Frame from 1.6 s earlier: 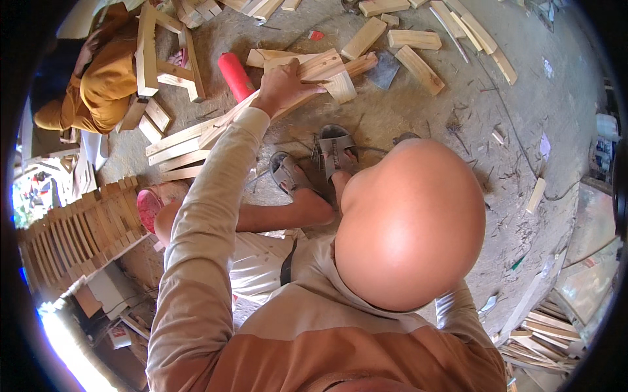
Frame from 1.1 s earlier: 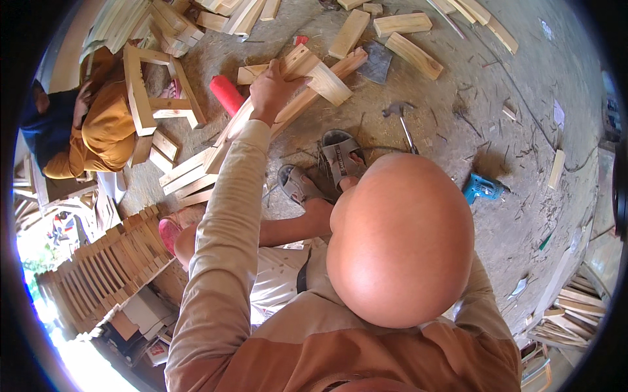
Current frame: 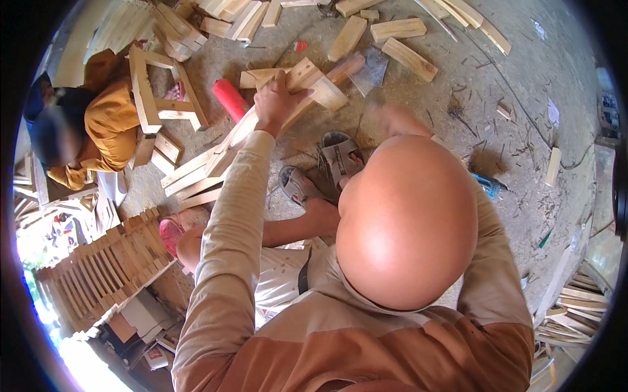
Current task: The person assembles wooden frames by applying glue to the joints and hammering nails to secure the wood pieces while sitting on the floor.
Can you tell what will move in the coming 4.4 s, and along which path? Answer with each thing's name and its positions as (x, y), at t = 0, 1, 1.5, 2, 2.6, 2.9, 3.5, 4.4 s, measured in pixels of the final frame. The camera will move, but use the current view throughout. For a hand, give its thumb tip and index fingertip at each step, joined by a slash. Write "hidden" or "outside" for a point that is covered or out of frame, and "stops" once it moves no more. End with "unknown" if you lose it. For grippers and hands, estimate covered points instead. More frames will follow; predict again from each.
long wooden plank with end block: (255, 118) (268, 125) (272, 127) (310, 97) (228, 71) (181, 82) (230, 55) (261, 44)
short wooden block: (258, 78) (258, 78) (258, 78) (258, 78) (258, 78) (282, 84) (324, 93) (312, 101)
claw hammer with black grip: (378, 113) (409, 176) hidden hidden hidden hidden hidden hidden
left hand: (308, 94)/(285, 81) (306, 112)/(287, 87) (272, 148)/(252, 144) (263, 147)/(245, 121) (252, 143)/(242, 133) (232, 166)/(226, 156) (260, 121)/(254, 110) (283, 110)/(275, 95)
right hand: (378, 103)/(381, 116) (411, 198)/(416, 201) (356, 173)/(362, 160) (317, 91)/(317, 86) (252, 63)/(248, 51) (292, 90)/(283, 69) (345, 108)/(338, 74) (342, 114)/(330, 81)

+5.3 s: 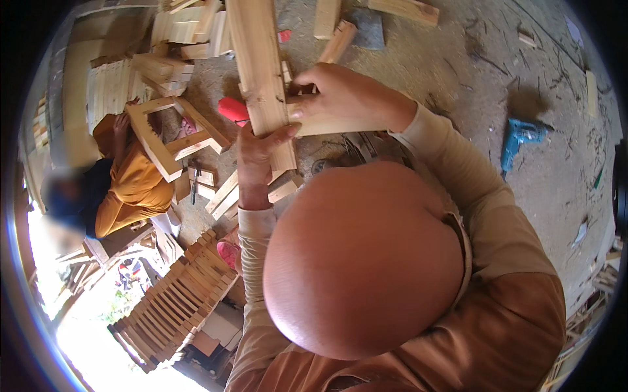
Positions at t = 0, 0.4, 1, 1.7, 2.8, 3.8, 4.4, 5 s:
long wooden plank with end block: (258, 61) (273, 65) (300, 33) (352, 40) (347, 47) stops
short wooden block: (329, 122) (340, 119) (337, 112) (327, 107) stops
claw hammer with black grip: hidden hidden hidden hidden hidden hidden (307, 70) (330, 97)
left hand: (297, 127)/(285, 109) (303, 125)/(293, 112) (298, 118)/(283, 109) (307, 113)/(288, 103) (314, 103)/(298, 92) (313, 100)/(302, 91) (309, 101)/(303, 90) (311, 96)/(307, 87)
right hand: (296, 111)/(300, 96) (301, 113)/(302, 95) (306, 113)/(298, 97) (320, 107)/(309, 89) (450, 156)/(457, 149) unknown

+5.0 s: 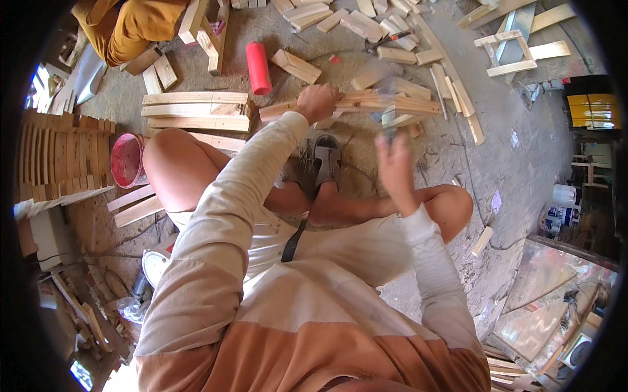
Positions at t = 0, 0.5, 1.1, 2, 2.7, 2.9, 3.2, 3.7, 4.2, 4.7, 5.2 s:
claw hammer with black grip: (389, 110) (579, 138) (549, 132) (371, 127) (368, 153) (363, 153) (394, 131) (375, 111) stops
left hand: (331, 103)/(333, 97) (319, 113)/(326, 99) (318, 110)/(328, 99) (320, 111)/(328, 101) (325, 108)/(321, 91) (323, 111)/(322, 91) (325, 113)/(329, 89) (276, 133)/(275, 133) (300, 155)/(293, 150) (299, 152)/(296, 148) (329, 110)/(332, 107)
right hand: (385, 139)/(392, 145) (605, 132)/(587, 130) (567, 119)/(546, 123) (370, 154)/(380, 163) (362, 154)/(361, 161) (356, 164)/(356, 172) (380, 159)/(385, 167) (373, 137)/(382, 138) (373, 138)/(382, 138) (371, 139)/(381, 139) (368, 139)/(378, 140)

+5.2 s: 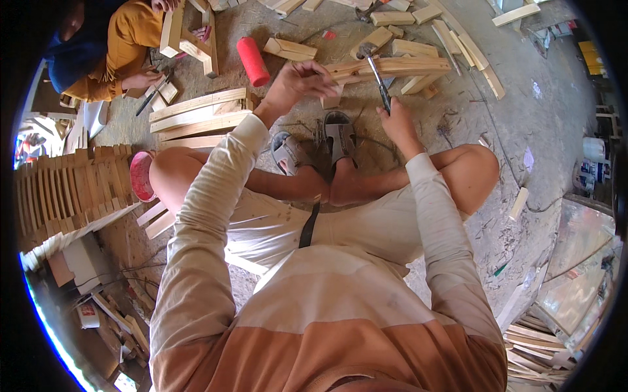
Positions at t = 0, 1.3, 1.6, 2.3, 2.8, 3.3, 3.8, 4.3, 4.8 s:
long wooden plank with end block: (381, 68) (362, 72) (372, 71) (375, 72) (369, 71) (351, 75) (344, 69) stops
short wooden block: (332, 97) (324, 94) (323, 95) (316, 91) stops
claw hammer with black grip: (379, 80) (430, 49) (431, 67) (433, 97) (441, 95) (453, 97) (470, 106) (431, 90) hidden
left hand: (326, 85)/(329, 82) (309, 83)/(318, 74) (310, 83)/(319, 75) (336, 49)/(329, 43) (363, 60)/(358, 55) (341, 65)/(335, 58) (389, 66)/(392, 60) (388, 68)/(394, 62) (383, 69)/(390, 59)
right hand: (378, 109)/(389, 107) (423, 68)/(435, 81) (525, 60)/(512, 60) (416, 131)/(420, 143) (424, 125)/(426, 138) (430, 121)/(431, 131) (449, 129)/(449, 139) (428, 113)/(436, 121) unknown

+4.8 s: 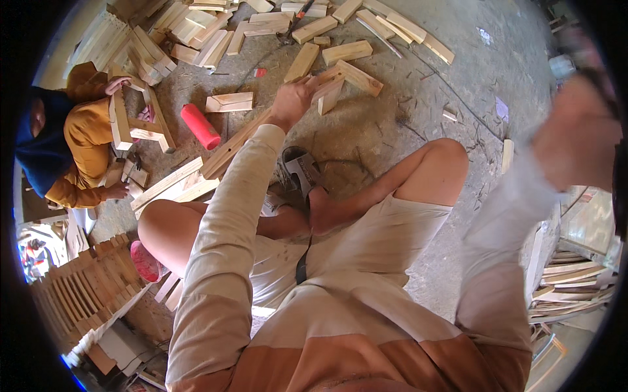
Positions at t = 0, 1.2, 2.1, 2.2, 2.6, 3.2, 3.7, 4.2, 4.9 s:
long wooden plank with end block: (269, 116) (272, 112) (257, 124) (257, 124) (257, 124) (267, 116) (272, 87) (269, 87) (266, 86)
short wooden block: (218, 188) (218, 188) (218, 188) (218, 188) hidden hidden hidden hidden (264, 133)
claw hammer with black grip: hidden hidden hidden hidden hidden hidden (400, 89) (362, 100) (354, 180)
left hand: (316, 91)/(320, 79) (325, 83)/(325, 77) (253, 87)/(254, 82) (248, 101)/(247, 96) (253, 160)/(263, 145) (325, 93)/(314, 67) (316, 84)/(300, 69) (314, 85)/(297, 70) (306, 73)/(287, 58)

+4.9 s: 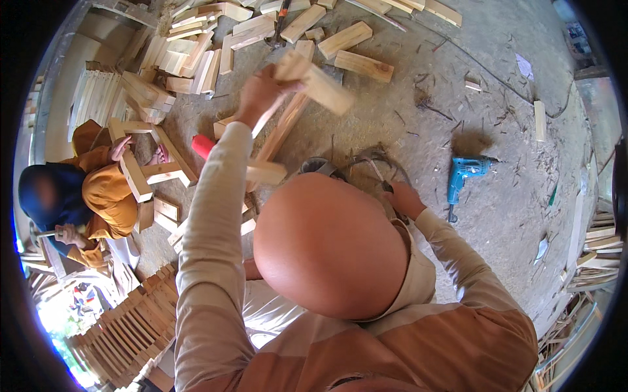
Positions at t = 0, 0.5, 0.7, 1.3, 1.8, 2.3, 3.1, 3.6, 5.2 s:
long wooden plank with end block: (257, 116) (249, 135) (264, 151) (294, 158) (306, 148) (289, 172) (290, 161) stops
short wooden block: (265, 173) (345, 91) (346, 95) (339, 90) (353, 93) (346, 115) (345, 105) (348, 102) (348, 101)
claw hammer with black grip: (382, 179) (365, 175) (365, 175) (365, 175) (365, 175) (365, 175) (365, 175) (365, 175) hidden
left hand: (299, 83)/(276, 69) (196, 132)/(191, 114) (205, 164)/(206, 143) (228, 181)/(249, 157) (226, 164)/(249, 143) (275, 173)/(262, 161) (275, 182)/(238, 173) (278, 161)/(264, 150) (249, 190)/(244, 190)
right hand: (382, 189)/(392, 189) (378, 63)/(378, 64) (362, 66)/(386, 53) (341, 80)/(364, 56) (357, 78)/(377, 52) (338, 111)/(344, 80) (345, 164)/(329, 168) (349, 169)/(335, 173) (376, 190)/(383, 164)

